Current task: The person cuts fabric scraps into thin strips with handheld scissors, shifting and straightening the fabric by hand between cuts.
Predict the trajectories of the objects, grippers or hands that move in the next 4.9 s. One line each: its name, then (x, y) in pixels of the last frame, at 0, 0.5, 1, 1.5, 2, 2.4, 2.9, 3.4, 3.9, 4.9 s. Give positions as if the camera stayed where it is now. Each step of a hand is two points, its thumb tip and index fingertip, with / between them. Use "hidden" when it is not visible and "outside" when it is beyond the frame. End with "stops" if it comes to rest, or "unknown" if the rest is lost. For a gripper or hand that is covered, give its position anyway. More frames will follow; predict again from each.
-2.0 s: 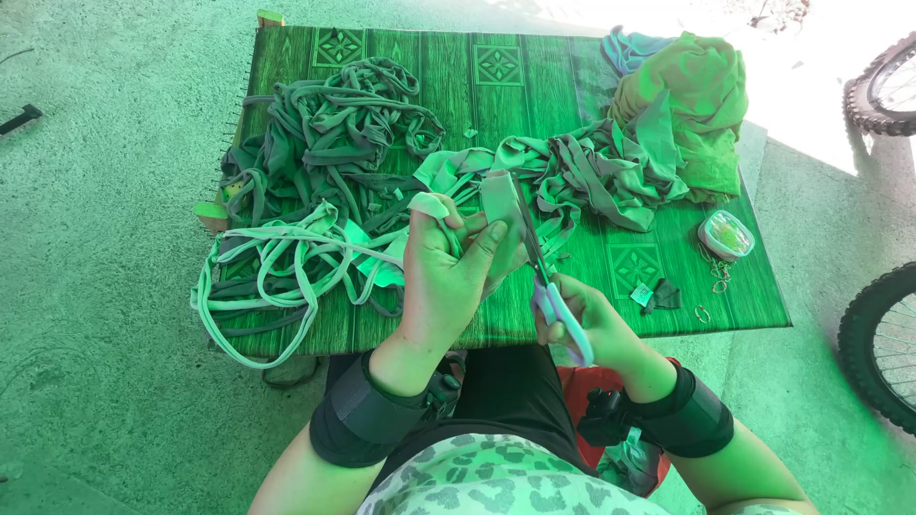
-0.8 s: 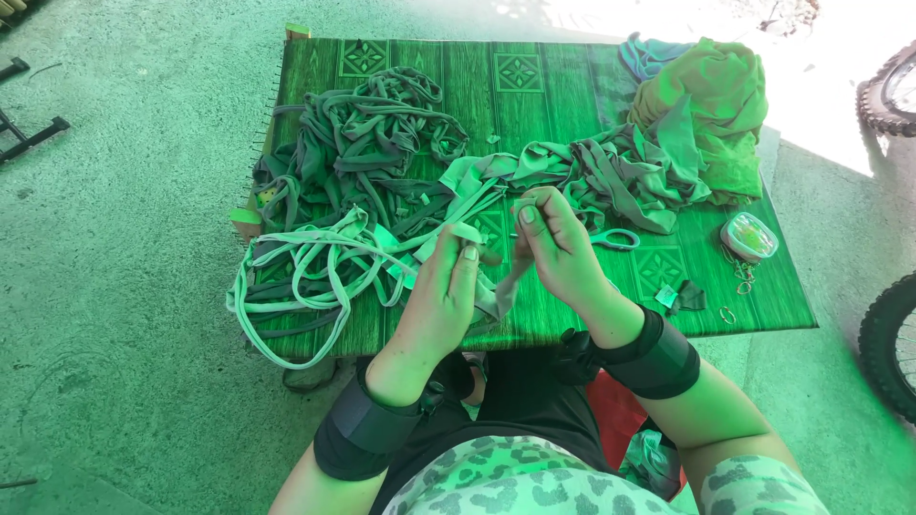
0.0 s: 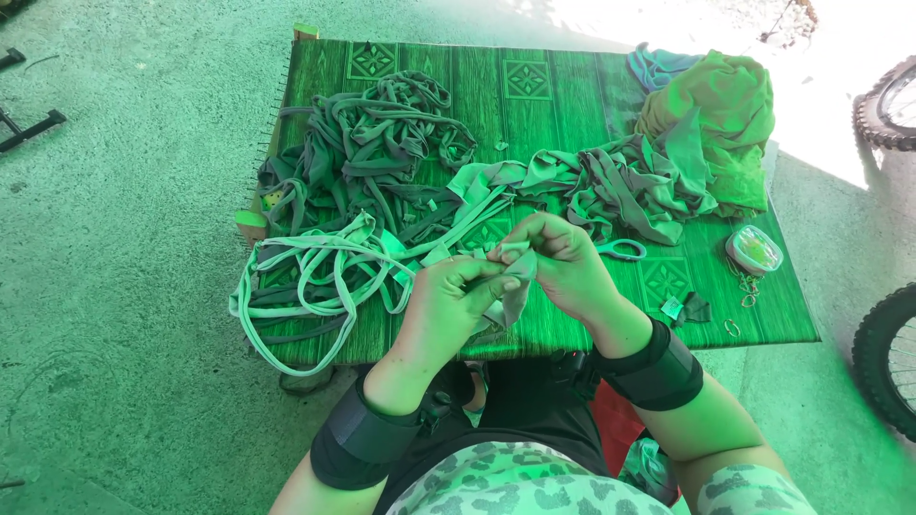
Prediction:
left hand: (510, 286)/(510, 278) (496, 261)/(474, 269) (501, 279)/(497, 274) (479, 257)/(464, 268) (498, 268)/(507, 254) (476, 274)/(493, 261) (495, 275)/(509, 255) (501, 294)/(489, 259) (494, 294)/(485, 292) (499, 286)/(500, 271)
right hand: (509, 259)/(508, 244) (514, 277)/(490, 230) (525, 279)/(525, 287) (500, 287)/(490, 288) (502, 281)/(505, 268) (524, 258)/(512, 243) (516, 266)/(522, 257) (511, 296)/(499, 265) (524, 280)/(516, 274) (528, 286)/(528, 280)

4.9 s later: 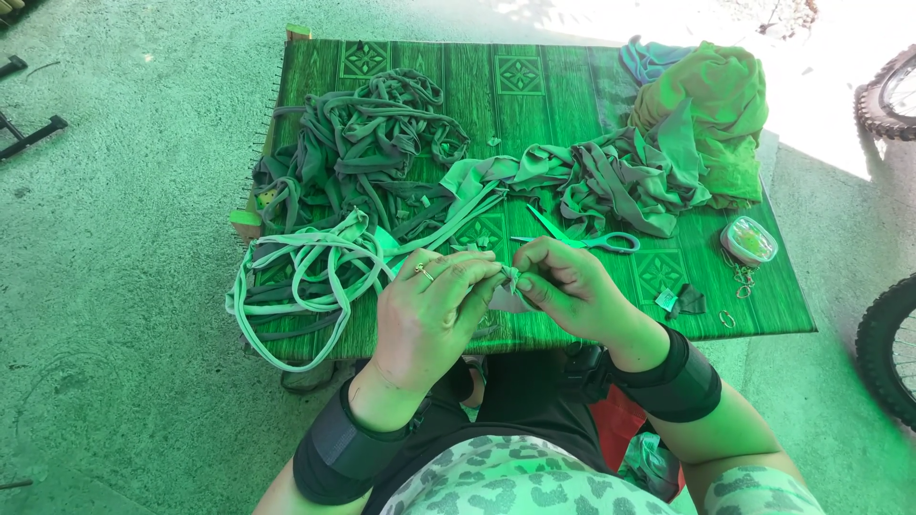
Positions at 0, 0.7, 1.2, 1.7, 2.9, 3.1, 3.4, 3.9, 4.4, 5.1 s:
lavender-handled scissors: (572, 242) (572, 242) (572, 242) (572, 242) (583, 201) (554, 200) (554, 209) (508, 273) (522, 283) (566, 223)
plain gray fabric strip: (508, 293) (497, 299) (471, 286) (468, 282) (501, 282) (503, 285) (499, 286) (466, 286) (471, 304) (485, 300)
long pale fabric cord: (308, 279) (308, 280) (293, 277) (290, 273) (318, 271) (324, 272) (317, 270) (299, 280) (305, 276) (306, 277)
left hand: (491, 284)/(490, 268) (484, 270)/(476, 272) (451, 205)/(430, 206) (454, 176)/(419, 196) (499, 282)/(510, 272) (500, 290)/(507, 279) (513, 281)/(515, 251) (447, 242)/(454, 231) (472, 261)/(474, 251) (481, 263)/(495, 243)
right hand: (522, 282)/(522, 277) (519, 302)/(521, 294) (496, 291)/(497, 290) (502, 310)/(510, 323) (552, 258)/(554, 229) (523, 272)/(528, 241) (513, 269)/(528, 246) (528, 324)/(533, 277) (535, 332)/(562, 298) (534, 268)/(550, 237)

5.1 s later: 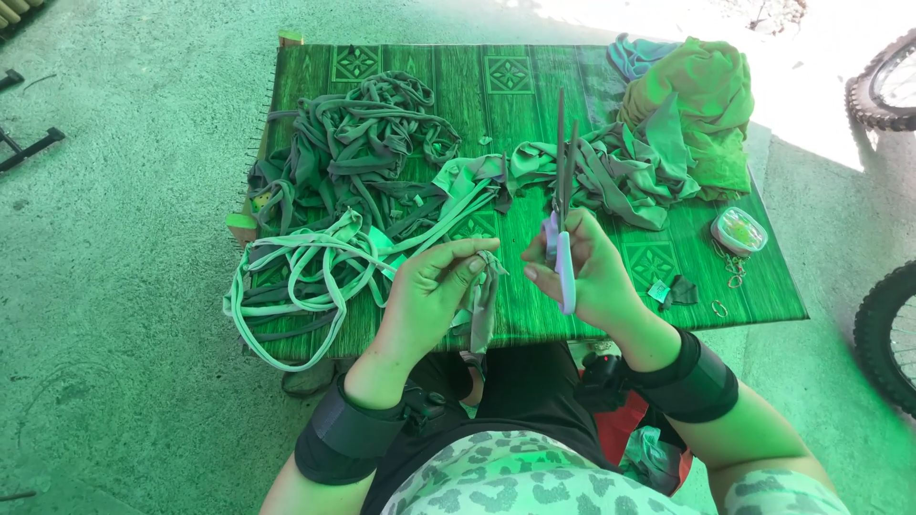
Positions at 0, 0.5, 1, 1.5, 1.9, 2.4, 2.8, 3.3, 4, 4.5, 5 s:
lavender-handled scissors: (561, 222) (540, 229) (551, 232) (544, 245) (552, 235) (512, 285) (516, 290) (516, 291) (535, 265) (589, 215) (589, 215)
plain gray fabric strip: (484, 303) (496, 310) (488, 307) (482, 326) (471, 310) (461, 297) (466, 305) (468, 310) (471, 306) (491, 300) (560, 278)
left hand: (479, 266)/(493, 247) (489, 287)/(495, 271) (472, 275)/(474, 264) (494, 281)/(498, 246) (482, 278)/(474, 263) (450, 256)/(449, 246) (467, 270)/(464, 270) (477, 266)/(471, 262) (474, 256)/(474, 247) (516, 275)/(516, 260) (422, 339)/(420, 329)
right hand: (531, 271)/(547, 240) (513, 269)/(539, 242) (515, 287)/(533, 247) (513, 276)/(532, 245) (517, 270)/(546, 244) (515, 337)/(528, 290) (518, 339)/(537, 303) (520, 347)/(544, 312) (533, 316)/(552, 281) (529, 294)/(520, 246) (682, 232)/(689, 259)

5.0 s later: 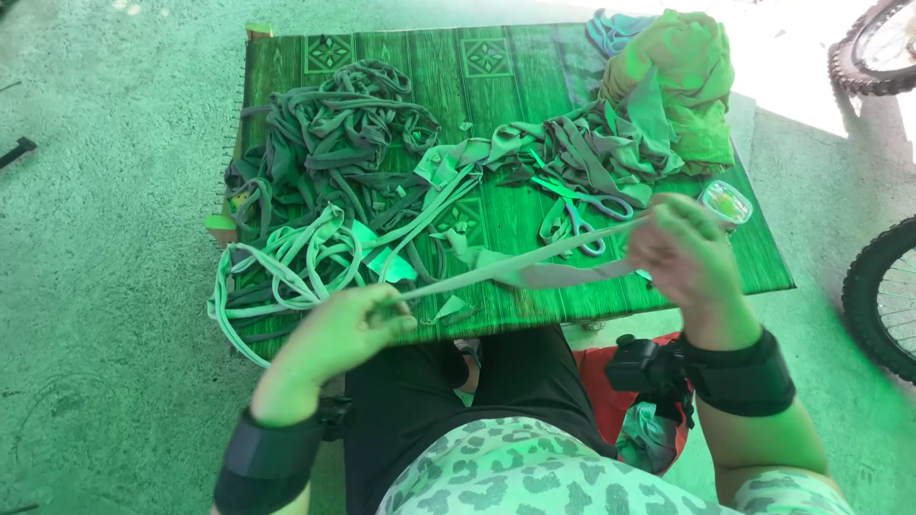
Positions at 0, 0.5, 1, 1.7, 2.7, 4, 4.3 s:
lavender-handled scissors: (570, 197) (570, 197) (570, 197) (570, 197) (570, 197) (571, 212) (570, 224)
plain gray fabric strip: (544, 262) (523, 249) (485, 267) (421, 271) (497, 276) (415, 252) (419, 247)
long pale fabric cord: (291, 267) (315, 260) (315, 273) (310, 270) (288, 286) stops
left hand: (408, 332)/(407, 321) (337, 241)/(314, 215) (235, 261)/(276, 296) (123, 273)/(191, 294) (490, 297)/(484, 243) (449, 263)/(433, 235) (434, 248)/(440, 228)
right hand: (665, 208)/(672, 235) (581, 247)/(575, 242) (525, 290)/(518, 279) (541, 269)/(536, 271) (511, 251)/(502, 273) (589, 254)/(599, 231) (593, 254)/(587, 246)

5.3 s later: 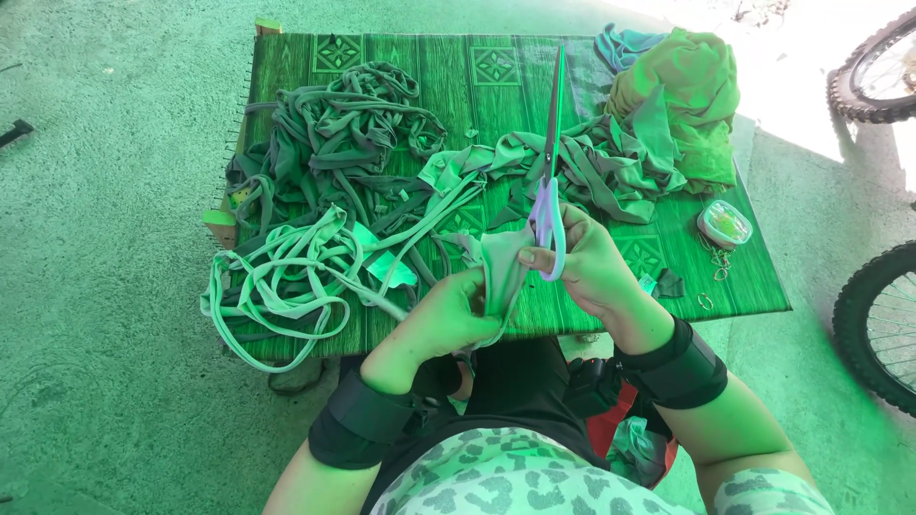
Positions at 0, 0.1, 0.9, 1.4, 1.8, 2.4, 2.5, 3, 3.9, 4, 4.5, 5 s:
lavender-handled scissors: (550, 179) (546, 179) (518, 249) (532, 296) (530, 304) (536, 313) (535, 312) (535, 306) (539, 241) (565, 206) (563, 184) (611, 207)
plain gray fabric strip: (501, 269) (500, 269) (440, 244) (436, 230) (434, 234) (460, 246) (462, 245) (470, 241) (446, 264) (410, 279) (398, 273) (414, 272)
pale fabric strip with purple lettering: (457, 166) (457, 166) (457, 166) (457, 166) (457, 166) (457, 166) (457, 166) (457, 166) (457, 166) (457, 166) (457, 166) (479, 138)
left hand: (503, 321)/(515, 298) (507, 317)/(515, 293) (406, 233)/(437, 224) (464, 263)/(452, 222) (464, 267)/(454, 234) (491, 286)/(478, 237) (494, 289)/(479, 237) (459, 246)/(463, 205) (429, 247)/(457, 238) (391, 247)/(413, 239) (414, 263)/(401, 255) (412, 234)/(412, 199)
right hand: (526, 256)/(533, 220) (525, 258)/(530, 220) (528, 312)/(536, 277) (549, 352)/(558, 321) (549, 356)/(559, 328) (549, 361)/(560, 341) (548, 360)/(560, 342) (548, 354)/(558, 336) (549, 284)/(558, 274) (577, 243)/(603, 226) (582, 214)/(602, 210) (619, 252)/(631, 236)

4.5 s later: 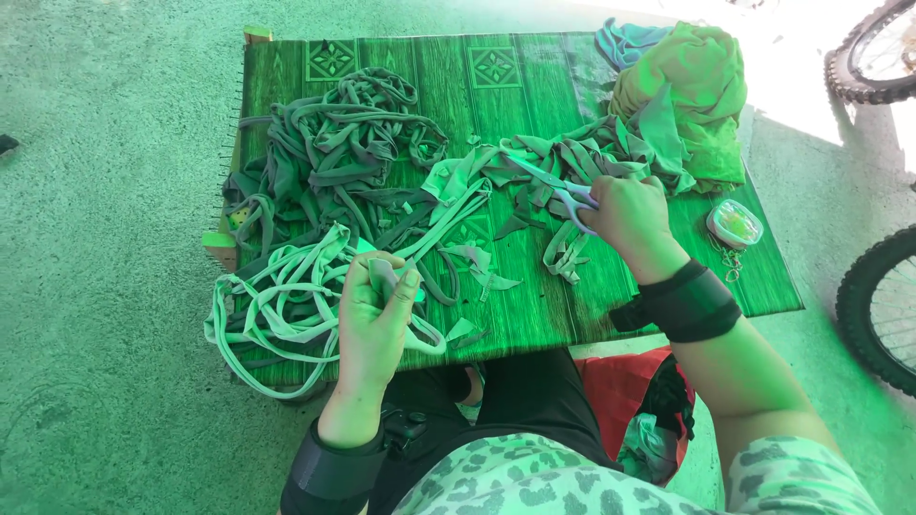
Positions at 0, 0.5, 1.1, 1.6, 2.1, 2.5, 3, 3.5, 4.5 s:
lavender-handled scissors: (561, 186) (613, 212) (617, 225) (564, 223) (790, 145) outside (580, 182) (536, 231) (569, 221)
plain gray fabric strip: (398, 286) (414, 285) (416, 325) hidden hidden hidden hidden hidden hidden
pale fabric strip with purple lettering: (465, 172) (477, 147) (461, 235) (492, 263) (547, 228) (576, 208) (494, 265) (490, 270) (490, 277)
left hand: (414, 276)/(401, 268) (411, 247)/(410, 211) (409, 262)/(417, 272) (494, 280)/(501, 277) (482, 274)/(476, 261) (384, 243)/(375, 197) (533, 290)/(526, 248) (499, 297)/(506, 308) (496, 292)/(510, 263)
right hand: (581, 217)/(602, 211) (623, 258)/(634, 242) (643, 258)/(667, 233) (546, 292)/(566, 242) (674, 184)/(709, 172) (810, 165)/(848, 144) (538, 261)/(568, 235) (511, 296)/(535, 246) (521, 288)/(536, 247)

